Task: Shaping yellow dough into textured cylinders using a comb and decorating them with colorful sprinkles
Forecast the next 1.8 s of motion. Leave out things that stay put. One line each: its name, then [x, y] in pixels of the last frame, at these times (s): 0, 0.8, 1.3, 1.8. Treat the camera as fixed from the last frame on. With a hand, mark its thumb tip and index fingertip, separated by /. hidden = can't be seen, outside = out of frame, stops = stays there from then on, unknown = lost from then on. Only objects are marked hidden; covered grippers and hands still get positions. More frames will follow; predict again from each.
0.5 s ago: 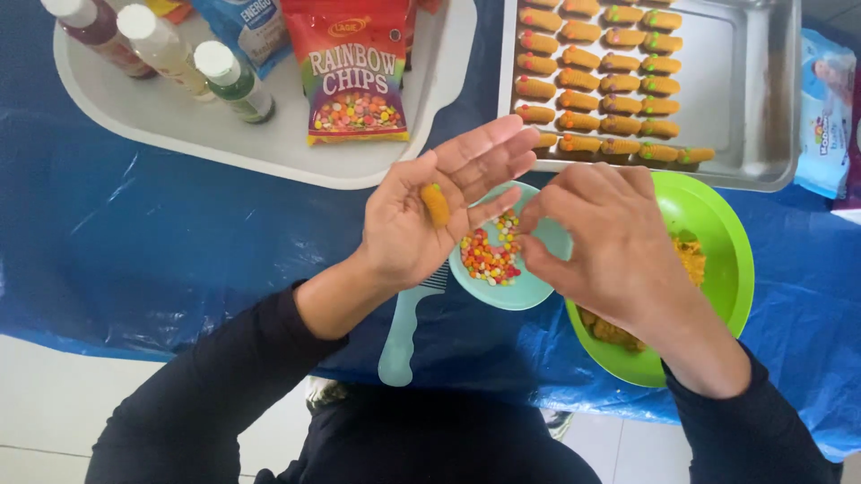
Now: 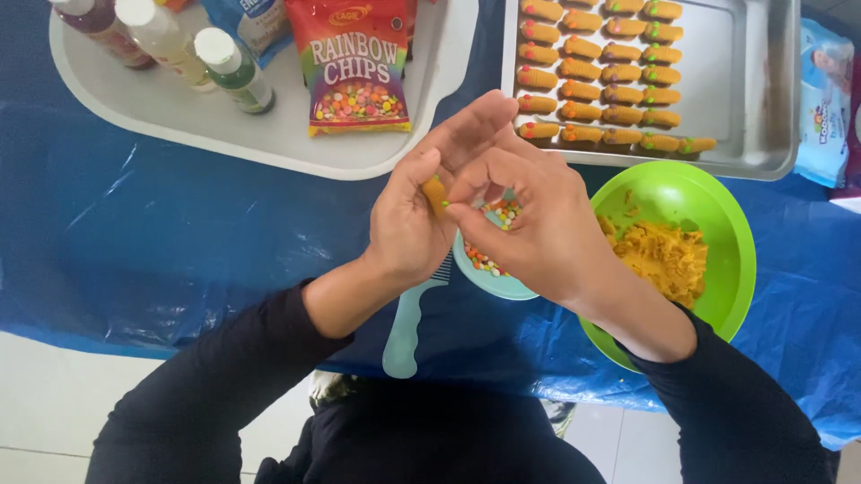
yellow dough cylinder: [435, 196] [432, 203] [439, 190] [768, 78]
left hand: [437, 147]/[500, 102] [443, 163]/[502, 112] [373, 135]/[465, 68] [423, 166]/[506, 119]
right hand: [455, 205]/[462, 210] [447, 202]/[463, 212] [439, 208]/[474, 187] [764, 89]/[800, 79]

